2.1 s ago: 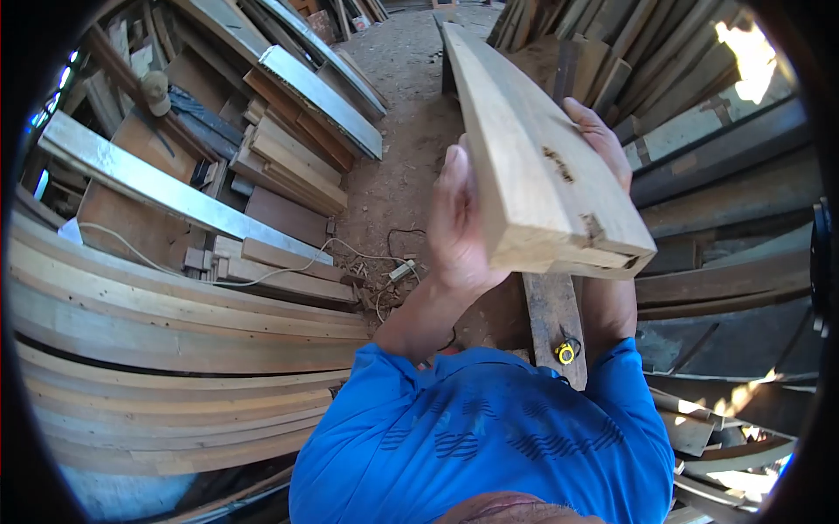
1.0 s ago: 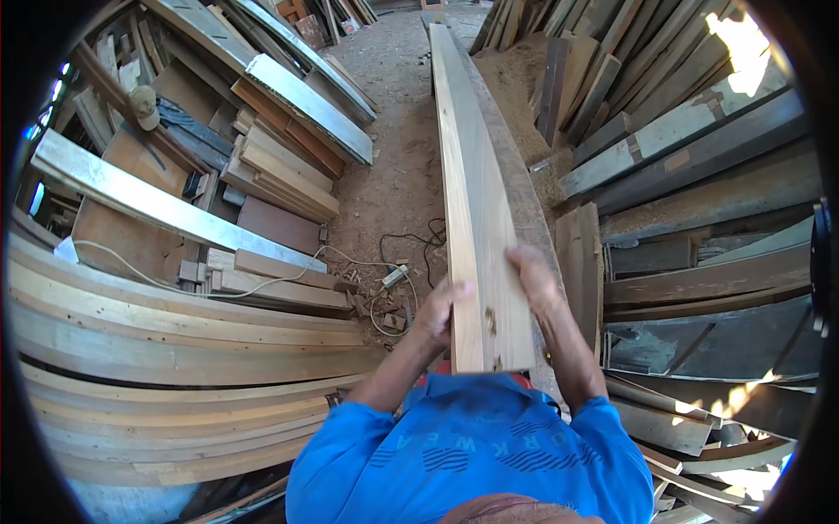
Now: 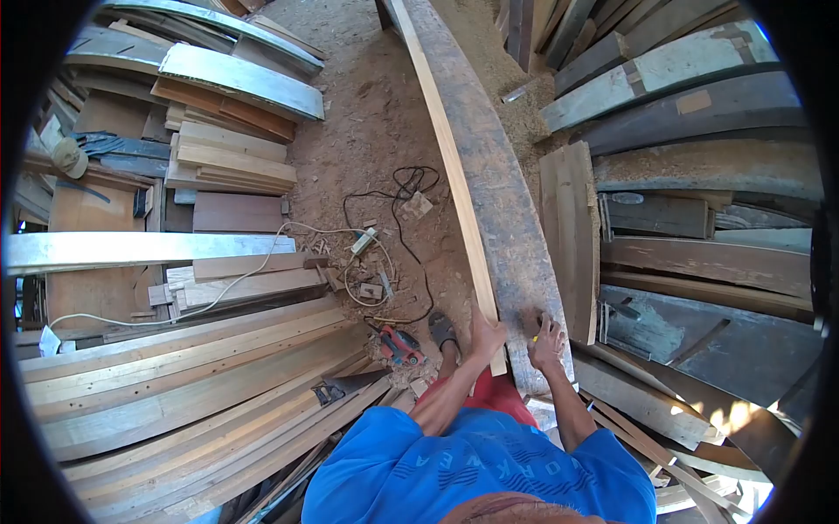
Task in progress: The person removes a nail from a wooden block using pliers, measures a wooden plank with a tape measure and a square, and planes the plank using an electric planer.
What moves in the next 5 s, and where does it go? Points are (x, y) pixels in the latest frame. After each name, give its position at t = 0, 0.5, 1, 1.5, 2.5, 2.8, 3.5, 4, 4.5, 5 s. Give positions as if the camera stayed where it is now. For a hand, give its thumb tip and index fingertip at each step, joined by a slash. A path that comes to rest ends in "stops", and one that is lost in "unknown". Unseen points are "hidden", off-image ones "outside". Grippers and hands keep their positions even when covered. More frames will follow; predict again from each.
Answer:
long pale wooden plank: (455, 177) (480, 205) (483, 223) (483, 223) (483, 223) (483, 223) (483, 223) (483, 223) (462, 170) (381, 199)
metal try square: (384, 282) (384, 282) (384, 282) (384, 282) (384, 282) (391, 285) (401, 247) (554, 264) (524, 295) (432, 249)
yellow and black tape measure: (543, 333) (539, 352) stops
left hand: (500, 324)/(473, 297) (511, 269)/(482, 244) (505, 333)/(494, 313) (418, 376)/(412, 368) (407, 300)/(404, 297) (414, 302)/(412, 298) (398, 289)/(403, 278) (467, 299)/(465, 295) (497, 302)/(485, 277) (408, 342)/(421, 324)
right hand: (534, 344)/(547, 315) (537, 355)/(559, 334) (548, 336)/(554, 328) (524, 328)/(535, 316) (558, 322)/(586, 312) (550, 325)/(579, 316) (430, 298)/(445, 271) (515, 308)/(539, 306) (489, 326)/(508, 323) (471, 299)/(465, 282)

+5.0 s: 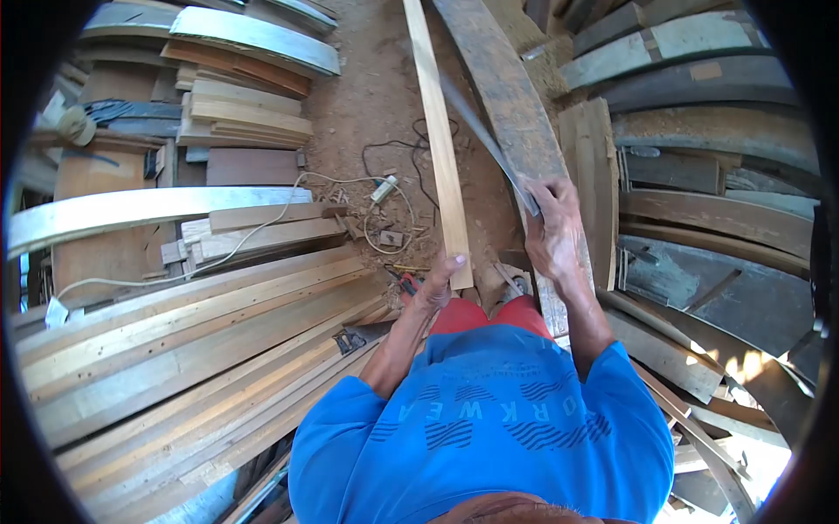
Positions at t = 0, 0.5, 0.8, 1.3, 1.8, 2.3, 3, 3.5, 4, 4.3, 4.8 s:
long pale wooden plank: (435, 118) (416, 117) (418, 116) (440, 87) outside outside (369, 136) (382, 160) (382, 149) (377, 153) (388, 176)
metal try square: (496, 155) (376, 181) (373, 183) (678, 100) (648, 199) (628, 196) (496, 202) (411, 237) (413, 250) (487, 168) (371, 90)
left hand: (458, 257)/(467, 244) (441, 280)/(458, 247) (443, 278)/(463, 250) (325, 234)/(538, 167) unknown
right hand: (532, 200)/(528, 183) (462, 197)/(461, 186) (463, 199)/(466, 190) (660, 174)/(662, 162) (641, 229)/(643, 218) (620, 217)/(621, 205) (477, 184)/(482, 199) (390, 216)/(386, 219) (384, 276)/(390, 274) (477, 176)/(475, 179) (419, 93)/(419, 85)

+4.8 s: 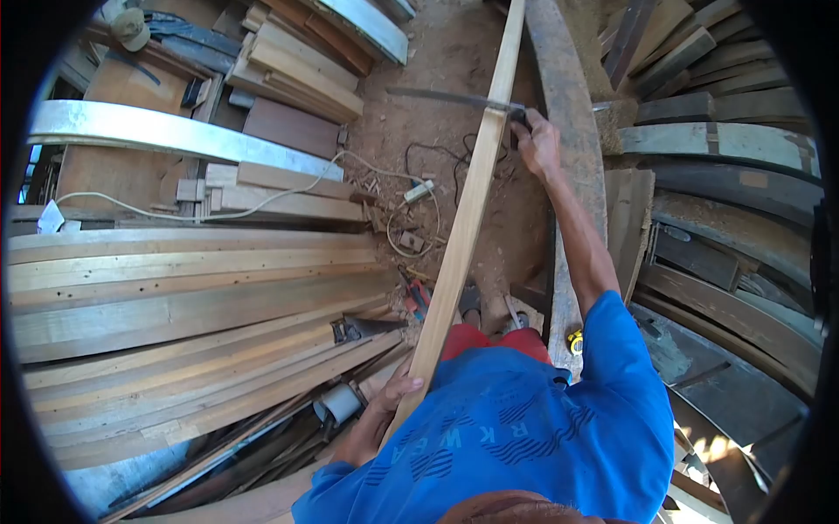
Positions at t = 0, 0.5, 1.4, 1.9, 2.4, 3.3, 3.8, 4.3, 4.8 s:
long pale wooden plank: (475, 196) (473, 205) (458, 181) (486, 165) (492, 174) (528, 164) (527, 165) (559, 225) (681, 279)
metal try square: (465, 100) (453, 96) (590, 252) stops
left hand: (418, 385)/(428, 350) (418, 380)/(430, 344) (386, 350)/(399, 338) (451, 291)/(462, 278) (448, 329)/(439, 304) (517, 321)/(515, 314) (517, 319)/(513, 312) (538, 330)/(545, 319) (626, 390)/(666, 333)
right hand: (517, 122)/(519, 115) (509, 118)/(508, 109) (573, 294)/(578, 280) (461, 322)/(457, 298) (469, 261)/(469, 254) (521, 319)/(542, 310) (519, 325)/(534, 318) (566, 326)/(562, 319) (721, 435)/(712, 341)

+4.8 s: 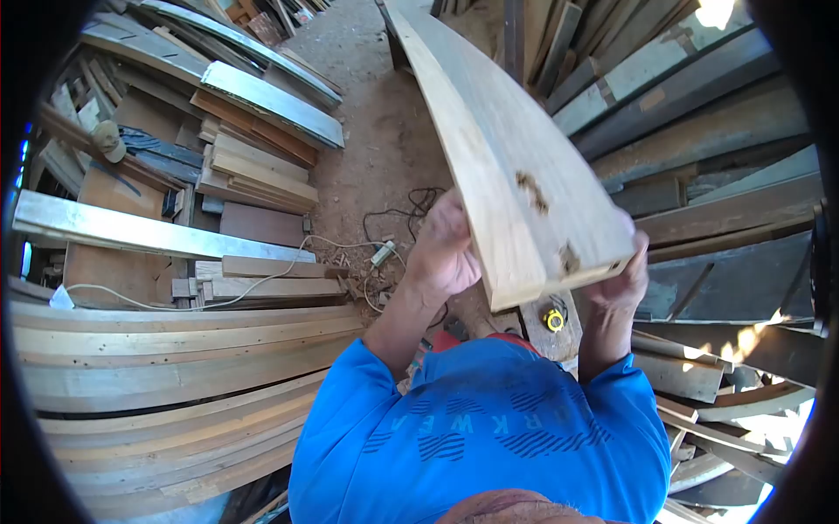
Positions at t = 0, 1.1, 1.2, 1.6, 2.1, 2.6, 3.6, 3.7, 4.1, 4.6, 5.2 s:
long pale wooden plank: (511, 164) (447, 180) (446, 175) (456, 168) (476, 156) (508, 215) stops
red and teal electric planer: (414, 345) (414, 345) (414, 345) (414, 345) (414, 345) (414, 345) (414, 345) (414, 345) (417, 344) (429, 303) (434, 273)
left hand: (467, 229)/(495, 190) (473, 287)/(473, 276) (477, 295)/(471, 286) (499, 291)/(486, 284) (522, 251)/(500, 238) (510, 255)/(487, 243) (415, 341)/(407, 344) (416, 343)/(408, 346) (416, 346)/(411, 347) (424, 321)/(418, 313) (433, 293)/(438, 282)
right hand: (639, 241)/(578, 191) (495, 314)/(508, 292) (472, 339)/(483, 305) (488, 332)/(502, 322) (513, 277)/(526, 268) (544, 269)/(547, 260) (518, 241)/(528, 237) (540, 257)/(547, 260) (545, 272)/(561, 260) (510, 251)/(520, 226) (441, 301)/(444, 276)

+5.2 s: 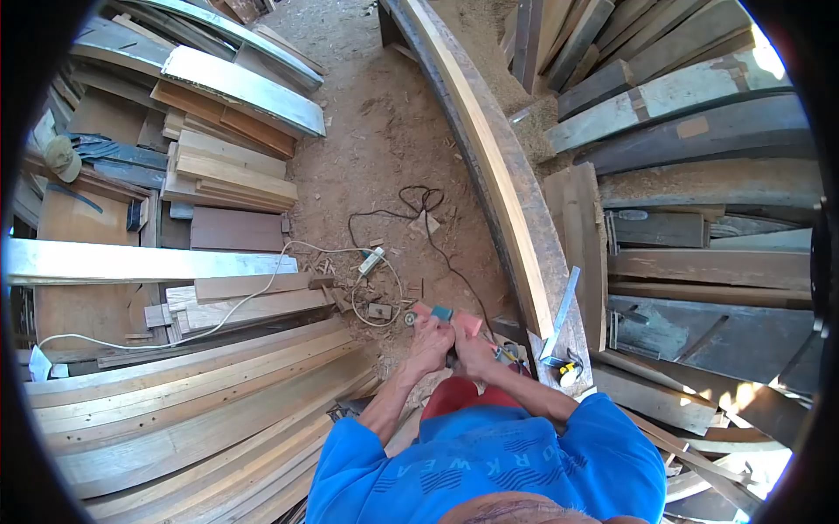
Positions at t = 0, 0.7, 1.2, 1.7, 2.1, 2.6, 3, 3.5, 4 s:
long pale wooden plank: (488, 164) (488, 164) (485, 194) (473, 210) (426, 187) (405, 145) (397, 130) (418, 174) (422, 2)
red and teal electric planer: (446, 327) (508, 377) (491, 370) (494, 379) (482, 395) (483, 394) (483, 393) (484, 392) (495, 327)
left hand: (444, 351)/(450, 338) (519, 307)/(499, 278) (528, 234)/(503, 215) (531, 229)/(526, 223) (521, 223)/(524, 221) (523, 231)/(516, 229) (525, 232)/(516, 229) (525, 223)/(522, 221) (423, 252)/(416, 239)
right hand: (452, 358)/(455, 327) (497, 389)/(501, 375) (482, 376)/(488, 372) (486, 377)/(485, 379) (491, 387)/(488, 389) (475, 403)/(471, 402) (469, 403)/(464, 403) (486, 380)/(484, 380) (483, 346)/(489, 333)

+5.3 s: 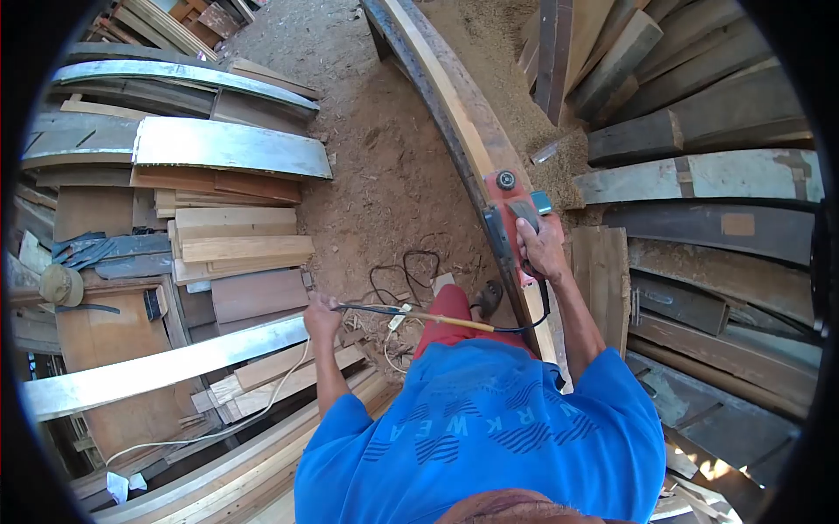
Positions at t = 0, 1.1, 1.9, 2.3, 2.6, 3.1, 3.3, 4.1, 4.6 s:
red and teal electric planer: (518, 223) (432, 62) (456, 97) (484, 146) (440, 68) (427, 42) (466, 102) (410, 16) (420, 34)
left hand: (333, 299)/(327, 301) (320, 269)/(326, 270) (286, 191)/(281, 198) (389, 279)/(385, 278) (381, 247)/(376, 253) (381, 250)/(378, 256) (393, 261)/(388, 267) (391, 232)/(388, 238) (390, 232)/(383, 234)
right hand: (520, 219)/(519, 234) (438, 30)/(434, 42) (468, 89)/(468, 104) (491, 152)/(492, 164) (438, 59)/(444, 76) (424, 27)/(430, 42) (465, 102)/(467, 107) (402, 4)/(410, 15) (414, 22)/(419, 32)

